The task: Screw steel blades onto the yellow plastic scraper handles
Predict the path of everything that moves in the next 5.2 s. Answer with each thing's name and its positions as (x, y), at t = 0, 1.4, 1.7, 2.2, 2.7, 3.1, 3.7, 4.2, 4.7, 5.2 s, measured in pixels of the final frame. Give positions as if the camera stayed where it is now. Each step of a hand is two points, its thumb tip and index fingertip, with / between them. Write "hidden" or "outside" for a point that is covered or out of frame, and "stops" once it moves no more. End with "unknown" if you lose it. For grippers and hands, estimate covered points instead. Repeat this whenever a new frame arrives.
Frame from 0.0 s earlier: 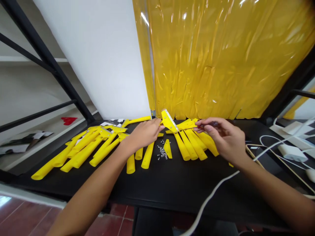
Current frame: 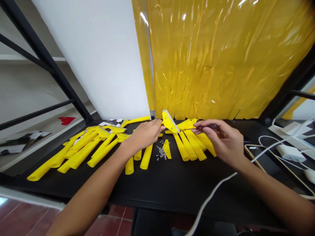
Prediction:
small screwdriver with dark red handle: (201, 127) (160, 115) (167, 115) (172, 115) (163, 122) (155, 128) (165, 125) (168, 120) stops
yellow plastic scraper handle: (157, 127) (158, 138) (155, 132) (158, 132) (157, 132) stops
steel scraper blade: (172, 121) hidden hidden (175, 128) (173, 130) (172, 131) (170, 133) stops
left hand: (163, 128)/(160, 129) (166, 137)/(164, 142) (161, 132)/(156, 138) (166, 133)/(162, 139) (156, 138)/(154, 143) (156, 137)/(152, 143) (159, 133)/(155, 138) (161, 133)/(157, 138) (161, 136)/(155, 141) (160, 135)/(153, 139)
right hand: (203, 131)/(200, 126) (162, 111)/(156, 115) (169, 97)/(165, 110) (171, 98)/(170, 106) (149, 124)/(149, 128) (155, 120)/(153, 131) (165, 106)/(163, 116) (170, 100)/(168, 111) (168, 104)/(164, 116) (168, 103)/(165, 113)

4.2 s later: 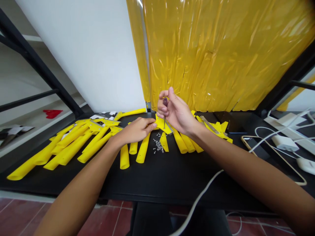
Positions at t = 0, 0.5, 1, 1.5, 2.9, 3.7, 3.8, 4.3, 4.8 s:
yellow plastic scraper handle: (152, 125) (152, 128) (151, 126) (151, 127) (154, 135) stops
steel scraper blade: (169, 127) (169, 130) (168, 128) (167, 128) (173, 135) (175, 133) stops
left hand: (157, 126)/(153, 131) (158, 129)/(151, 135) (156, 127)/(149, 133) (156, 127)/(150, 133) (162, 141)/(158, 141) (163, 138)/(162, 137) stops
right hand: (168, 87)/(165, 101) (165, 92)/(160, 106) (166, 90)/(161, 102) (166, 92)/(164, 105) (166, 93)/(164, 103) (168, 84)/(168, 94) (167, 86)/(168, 97) (166, 94)/(170, 101) (165, 91)/(167, 96)

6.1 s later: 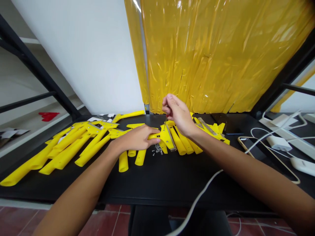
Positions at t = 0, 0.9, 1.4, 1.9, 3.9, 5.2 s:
small screwdriver with dark red handle: (166, 116) (165, 112) (179, 105) (178, 106) hidden (209, 112)
yellow plastic scraper handle: (154, 136) (152, 135) (149, 132) (139, 138) (149, 146) (146, 153)
yellow plastic scraper handle: (94, 142) (94, 142) (94, 142) (94, 142) (94, 142) (88, 131)
steel scraper blade: (171, 137) (169, 137) (170, 144) (170, 144) hidden hidden
left hand: (161, 140)/(157, 141) (159, 140)/(158, 138) (158, 134)/(154, 137) (156, 126)/(152, 135) (159, 129)/(155, 132) (95, 130)/(92, 127)
right hand: (166, 95)/(163, 105) (163, 97)/(161, 103) (176, 85)/(172, 93) (168, 108)/(165, 112) unknown

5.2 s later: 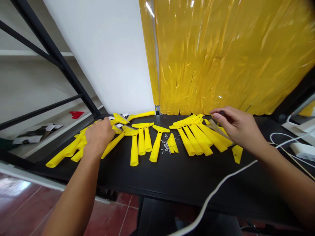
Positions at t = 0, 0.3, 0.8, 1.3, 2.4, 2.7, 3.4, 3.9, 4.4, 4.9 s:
small screwdriver with dark red handle: (219, 113) (218, 117) (197, 134) (194, 136) (172, 119) (174, 117) (173, 117) (172, 121) stops
yellow plastic scraper handle: (107, 128) (143, 120) (162, 132) (161, 133) (153, 139) stops
left hand: (113, 127)/(110, 124) (154, 119)/(152, 120) (175, 131)/(166, 138) (174, 132)/(164, 138) (172, 130)/(162, 138) (172, 134)/(162, 137) (172, 138)/(163, 136) stops
right hand: (214, 117)/(211, 115) (213, 119)/(209, 116) (198, 138)/(193, 135) (196, 140)/(192, 138) (170, 99)/(168, 106) (178, 96)/(173, 110) (172, 102)/(171, 114) (171, 103)/(170, 113) (174, 100)/(172, 115) (173, 103)/(174, 114)

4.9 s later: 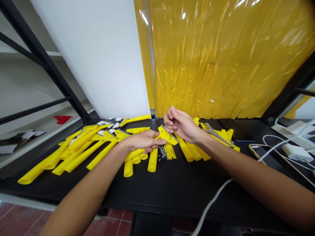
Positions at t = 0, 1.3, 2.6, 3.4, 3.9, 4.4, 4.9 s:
small screwdriver with dark red handle: (172, 125) (172, 117) (170, 119) (171, 119) (171, 116) stops
yellow plastic scraper handle: (147, 146) (151, 146) (151, 146) (153, 150) (153, 148) stops
left hand: (169, 143)/(160, 143) (173, 147)/(160, 147) (173, 149)/(160, 147) (175, 154)/(167, 159) (174, 149)/(163, 156) (173, 153)/(166, 144) (173, 146)/(173, 133)
right hand: (171, 106)/(172, 118) (178, 101)/(175, 113) (173, 105)/(173, 114) (171, 105)/(169, 116) (173, 101)/(170, 114) stops

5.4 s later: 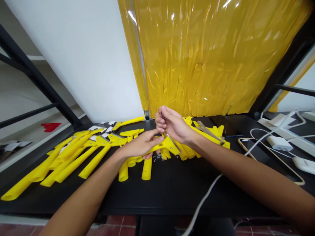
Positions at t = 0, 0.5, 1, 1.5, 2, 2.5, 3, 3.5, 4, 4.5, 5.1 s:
small screwdriver with dark red handle: (163, 121) (163, 119) (163, 121) (164, 121) (162, 121) (164, 122) (162, 122) (162, 122) (163, 126) (170, 117) hidden
left hand: (167, 139)/(166, 139) (166, 143)/(167, 133) (165, 145)/(166, 133) (165, 144)/(166, 135) (165, 144)/(167, 134) (164, 144)/(165, 133) (164, 144)/(166, 138) (164, 144)/(166, 134) (164, 144)/(165, 134) (161, 140)/(164, 138) (160, 138)/(160, 133)
right hand: (163, 105)/(160, 115) (164, 105)/(160, 116) (164, 107)/(160, 118) (166, 107)/(161, 118) (166, 106)/(163, 118) (166, 105)/(162, 117) (164, 108)/(160, 117) (164, 107)/(161, 119) (163, 109)/(165, 119) (172, 100)/(169, 105) (163, 139)/(161, 133)

